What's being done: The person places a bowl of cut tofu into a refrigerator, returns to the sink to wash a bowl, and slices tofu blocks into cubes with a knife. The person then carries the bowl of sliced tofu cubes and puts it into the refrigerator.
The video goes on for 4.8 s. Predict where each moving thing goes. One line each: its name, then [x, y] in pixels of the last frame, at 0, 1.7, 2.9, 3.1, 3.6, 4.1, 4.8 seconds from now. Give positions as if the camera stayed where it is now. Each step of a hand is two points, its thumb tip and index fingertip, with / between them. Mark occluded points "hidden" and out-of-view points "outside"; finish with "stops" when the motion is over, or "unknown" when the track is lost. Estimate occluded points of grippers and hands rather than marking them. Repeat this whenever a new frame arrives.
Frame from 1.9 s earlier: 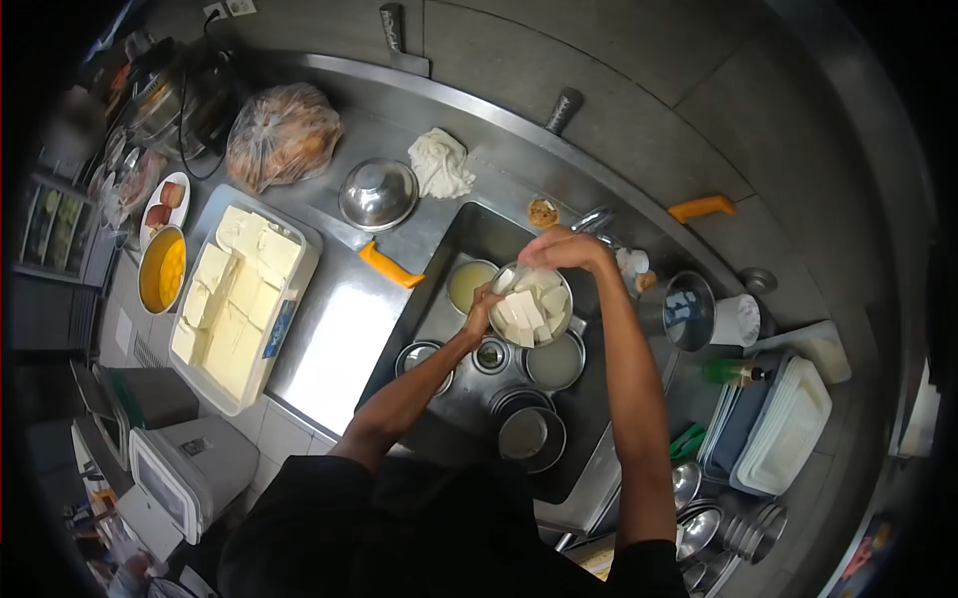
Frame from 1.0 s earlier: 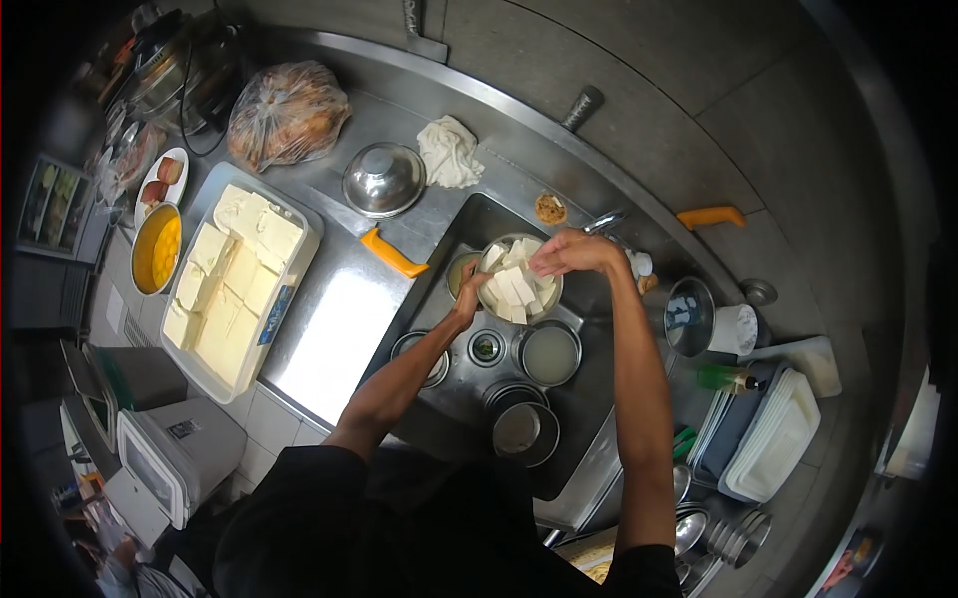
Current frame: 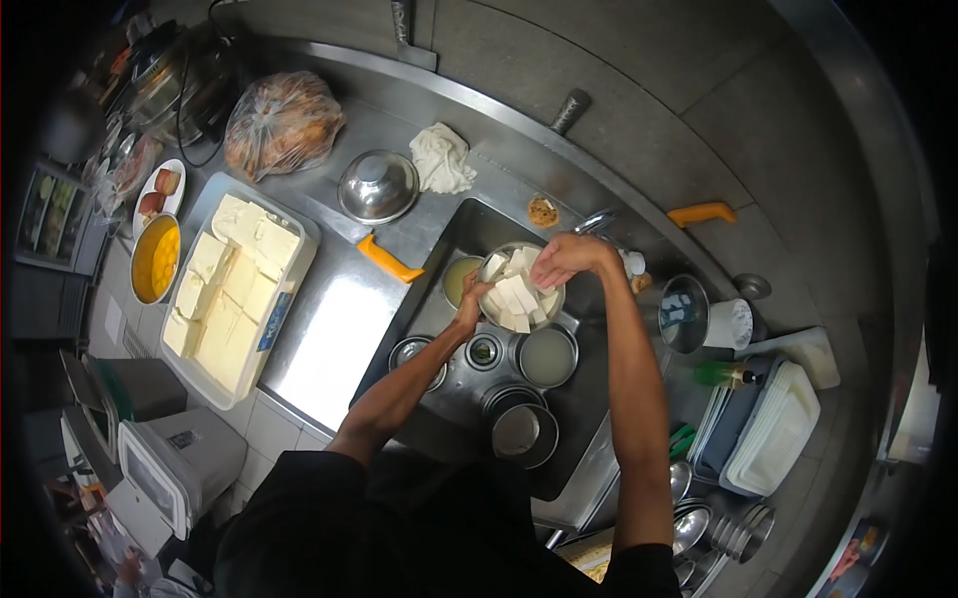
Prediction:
left hand: [489, 281]/[485, 268] [91, 421]/[101, 408] [37, 343]/[42, 345] [32, 346]/[37, 349] unknown
right hand: [533, 266]/[531, 273] [105, 298]/[105, 268] [89, 257]/[91, 260] [69, 266]/[71, 267] [42, 319]/[43, 319] unknown

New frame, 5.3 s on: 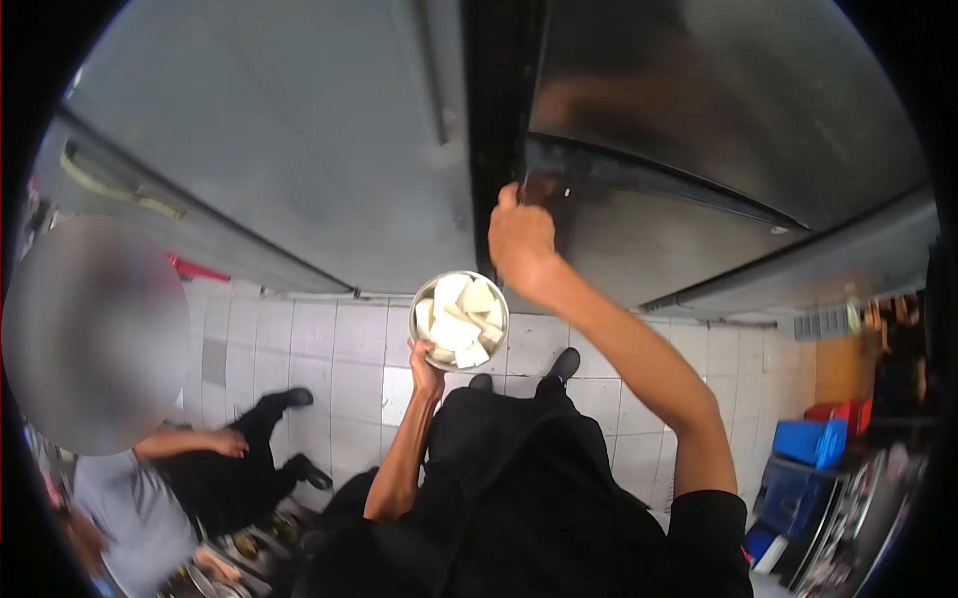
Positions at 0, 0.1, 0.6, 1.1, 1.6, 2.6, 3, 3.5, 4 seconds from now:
steel bowl of large tofu slices: [458, 320] [459, 321] [538, 289] [641, 214] [644, 214] [626, 195] [618, 186] stops
lower refrigerator door: [651, 224] [657, 245] [684, 350] [694, 363] [686, 361] [572, 226] [607, 307] [626, 316] [592, 297]
steel pot of small tofu cubes in water: hidden hidden [558, 187] [558, 187] [558, 187] [558, 187] [558, 187] [541, 184] [471, 247]
left hand: [427, 339]/[438, 324] [425, 338]/[434, 324] [500, 297]/[503, 290] [615, 219]/[594, 209] [618, 207]/[618, 208] [467, 273]/[466, 268] [516, 198]/[521, 206] [521, 194]/[521, 198] [427, 272]/[433, 267]
right hand: [507, 241]/[511, 212] [500, 315]/[508, 285] [668, 431]/[746, 379] [683, 450]/[763, 404] [672, 429]/[756, 396] [610, 271]/[631, 232] [571, 313]/[594, 255] [563, 331]/[603, 274] [537, 298]/[580, 236]

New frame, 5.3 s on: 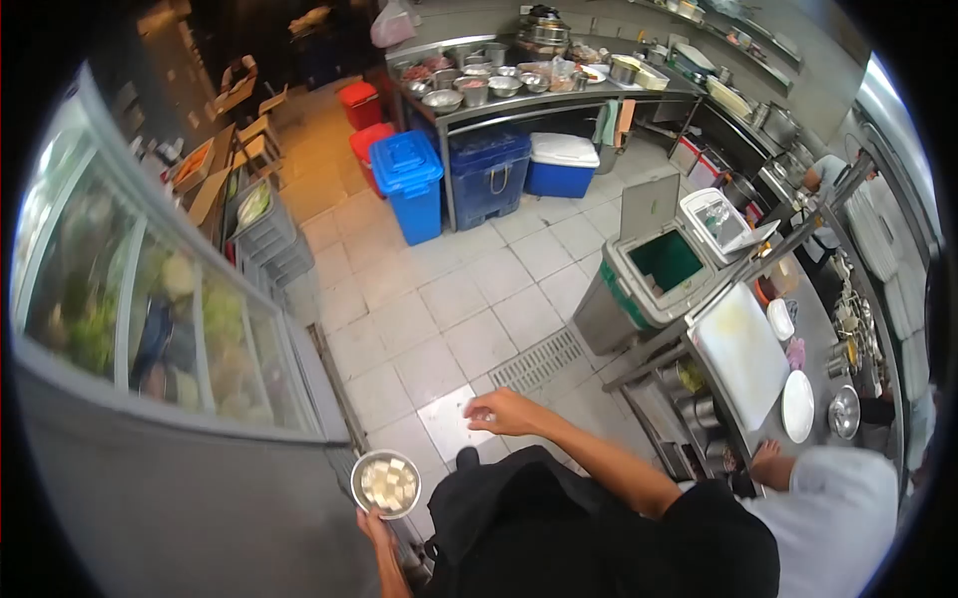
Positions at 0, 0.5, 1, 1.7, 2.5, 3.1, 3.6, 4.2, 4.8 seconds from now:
steel pot of small tofu cubes in water: [385, 484] [498, 189] [608, 119] [679, 92] [669, 71] [654, 78] [656, 76] [660, 65] [660, 65]
shallow steel mixing bowl: hidden hidden hidden [654, 91] [654, 91] [653, 90] [658, 69] [652, 67] [642, 57]
left hand: [380, 505]/[371, 497] [479, 192]/[475, 188] [592, 115]/[590, 112] [666, 93]/[665, 93] [665, 75]/[661, 74] [662, 80]/[656, 82] [659, 81]/[657, 82] [666, 79]/[667, 81] [635, 57]/[630, 57]
right hand: [471, 422]/[471, 412] [561, 199]/[564, 197] [596, 124]/[602, 111] [672, 95]/[675, 90] [672, 90]/[669, 89] [654, 99]/[653, 99] [650, 64]/[647, 63] [649, 69]/[645, 68] [646, 68]/[637, 62]

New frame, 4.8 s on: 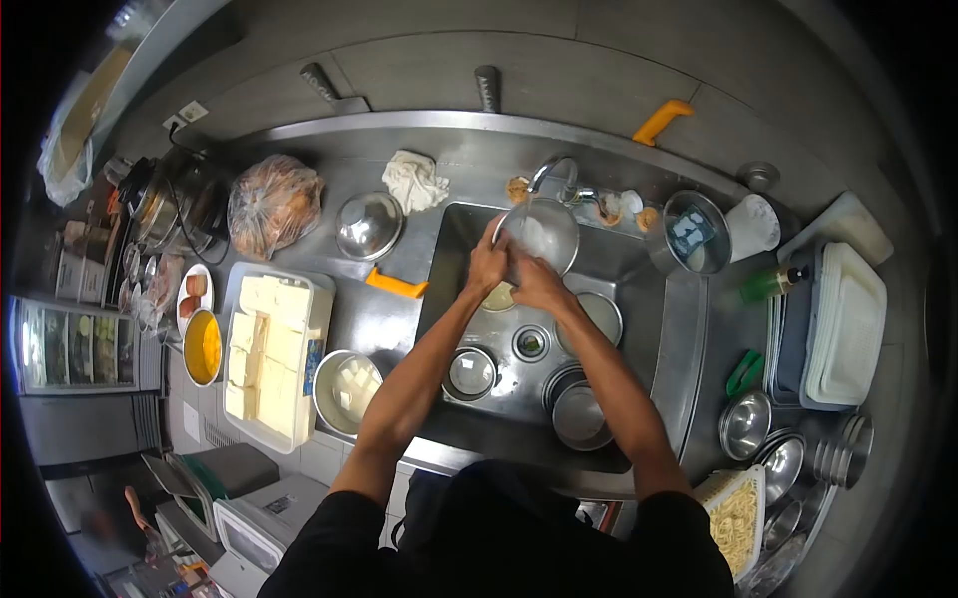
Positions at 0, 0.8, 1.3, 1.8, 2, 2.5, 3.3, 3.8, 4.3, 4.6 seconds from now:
steel pot of small tofu cubes in water: [350, 392] [350, 392] [350, 392] [350, 392] [350, 392] [350, 392] [350, 392] [348, 394] [342, 413] [343, 413]
shallow steel mixing bowl: [537, 236] [527, 237] [526, 233] [526, 236] [522, 237] [524, 247] [557, 291] [398, 314] [362, 323] [362, 323]
chrome faucet handle: [584, 196] [584, 196] [584, 196] [584, 196] [584, 196] [584, 196] [584, 196] [584, 196] [584, 196] [610, 193]
left hand: [500, 225]/[497, 213] [497, 239]/[497, 212] [492, 237]/[496, 198] [489, 236]/[501, 197] [485, 238]/[499, 197] [496, 225]/[515, 203] [495, 324]/[493, 309] [344, 421]/[336, 424] [324, 437]/[326, 436] [305, 451]/[312, 453]
right hand: [513, 287]/[508, 244] [493, 301]/[490, 261] [470, 287]/[481, 239] [473, 291]/[486, 239] [491, 289]/[501, 242] [500, 296]/[508, 255] [581, 299]/[557, 273] [440, 313]/[442, 280] [551, 224]/[544, 223] [603, 197]/[614, 189]

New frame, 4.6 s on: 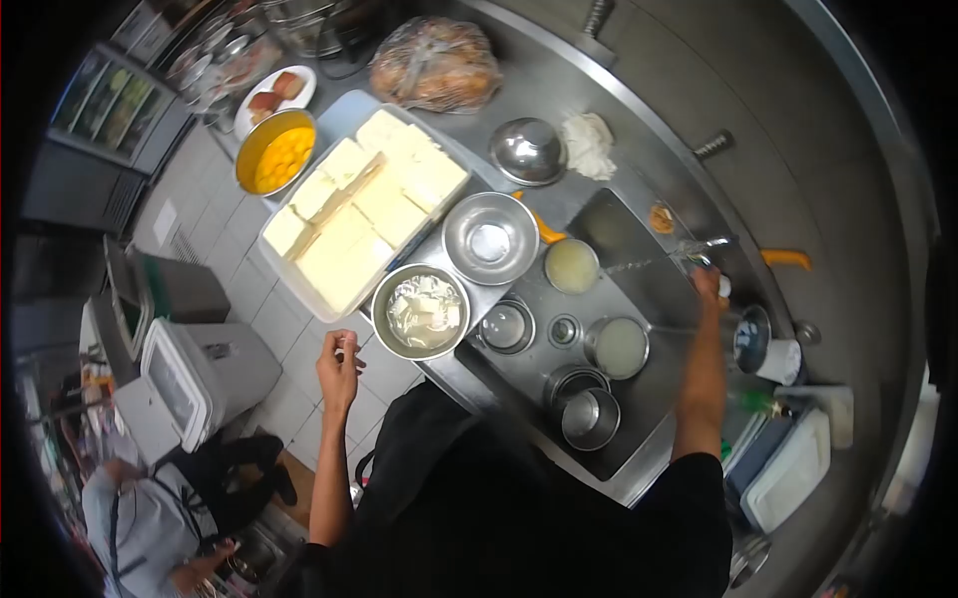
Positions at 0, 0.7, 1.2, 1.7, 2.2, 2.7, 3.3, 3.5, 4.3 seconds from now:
handful of tofu cubes: hidden hidden [405, 296] [442, 267] [475, 241] [475, 241] [475, 241] [475, 241] hidden
handful of tofu cubes: hidden hidden hidden hidden hidden [408, 324] [405, 319] [404, 319] [422, 264]
left hand: [352, 331]/[354, 334] [360, 327]/[360, 324] [310, 340]/[311, 336] [329, 321]/[327, 315] [317, 327]/[317, 324] [320, 334]/[321, 331] [328, 341]/[327, 338] stops
right hand: [696, 263]/[706, 263] [409, 328]/[390, 298] [415, 299]/[406, 282] [436, 261]/[440, 238] [422, 336]/[399, 285] [427, 333]/[394, 299] [417, 333]/[392, 301] [414, 334]/[395, 301] [413, 280]/[417, 251]

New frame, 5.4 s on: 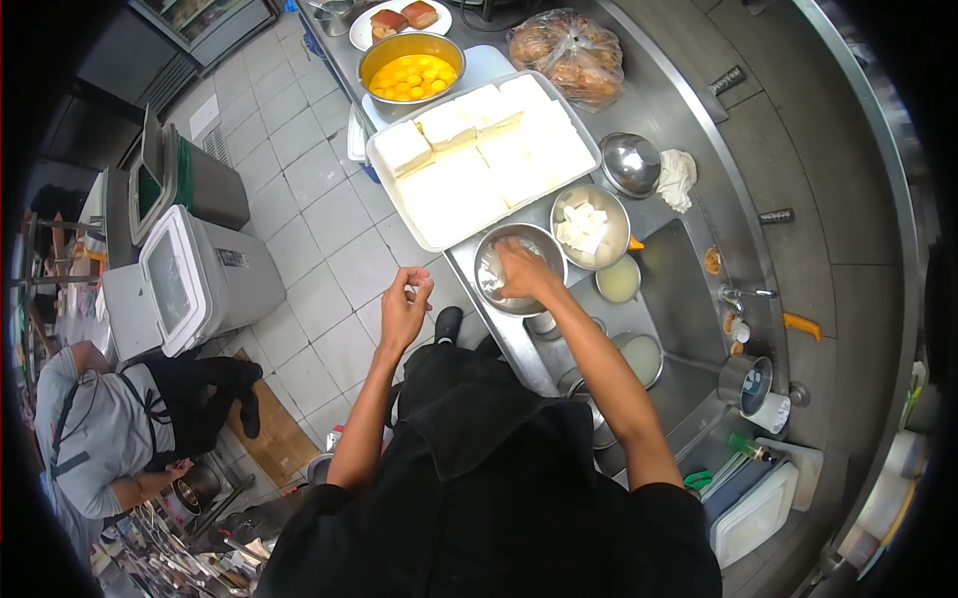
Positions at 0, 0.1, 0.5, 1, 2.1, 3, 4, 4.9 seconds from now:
handful of tofu cubes: hidden hidden hidden hidden [499, 286] [542, 236] hidden hidden
right hand: [497, 290]/[498, 240] [492, 290]/[494, 246] [481, 277]/[490, 263] [481, 276]/[493, 268] [486, 264]/[486, 277] [540, 218]/[540, 228] [514, 291]/[506, 258] [484, 247]/[499, 249]

